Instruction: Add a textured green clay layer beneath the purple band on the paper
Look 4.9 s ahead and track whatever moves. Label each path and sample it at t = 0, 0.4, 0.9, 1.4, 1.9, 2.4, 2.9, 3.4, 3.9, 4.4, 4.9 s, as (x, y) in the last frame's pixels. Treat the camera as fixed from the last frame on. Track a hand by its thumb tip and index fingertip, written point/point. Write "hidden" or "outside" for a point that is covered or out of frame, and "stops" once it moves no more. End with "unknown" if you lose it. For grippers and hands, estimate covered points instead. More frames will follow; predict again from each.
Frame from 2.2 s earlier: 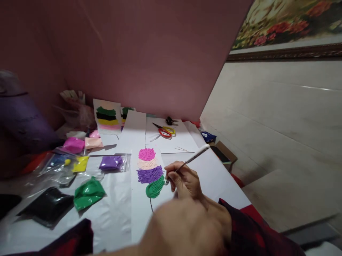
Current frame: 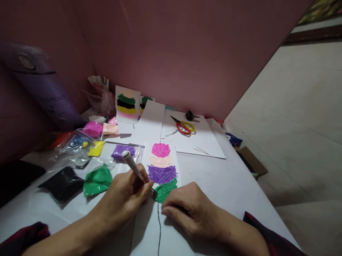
metal fork with striped handle: (142, 178) (142, 177) (140, 175) (137, 173) (135, 170) (143, 173) (143, 172) (142, 169) (131, 161) (145, 172) (145, 171)
left hand: (150, 181)/(147, 188) (146, 182)/(147, 188) (143, 177)/(145, 182) (140, 173)/(144, 179) (151, 174)/(152, 179) (151, 177)/(154, 182) (148, 176)/(152, 181) (146, 172)/(148, 179) (145, 165)/(146, 166) (153, 176)/(157, 179) (149, 174)/(154, 178)

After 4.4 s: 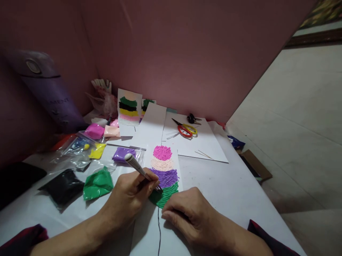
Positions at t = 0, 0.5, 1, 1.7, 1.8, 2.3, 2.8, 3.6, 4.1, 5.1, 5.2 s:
metal fork with striped handle: (145, 176) (145, 174) (143, 173) (133, 168) (138, 172) (143, 175) (141, 171) (135, 164) (142, 170) stops
left hand: (153, 181)/(157, 183) (150, 178)/(154, 182) (146, 175)/(151, 180) (145, 173)/(149, 174) (150, 176)/(153, 177) (152, 180)/(154, 184) (147, 176)/(150, 182) (143, 167)/(146, 169) (149, 175)/(152, 179) stops

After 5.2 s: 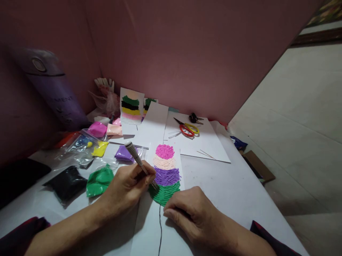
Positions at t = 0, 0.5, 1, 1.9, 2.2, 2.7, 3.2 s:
metal fork with striped handle: (143, 168) (144, 167) (141, 165) (144, 167) (142, 165) (138, 164) (144, 177)
left hand: (151, 173)/(154, 177) (148, 171)/(152, 175) (146, 169)/(150, 173) (149, 172)/(152, 178) (148, 169)/(151, 174) (144, 167)/(148, 169) (152, 182)/(156, 184)

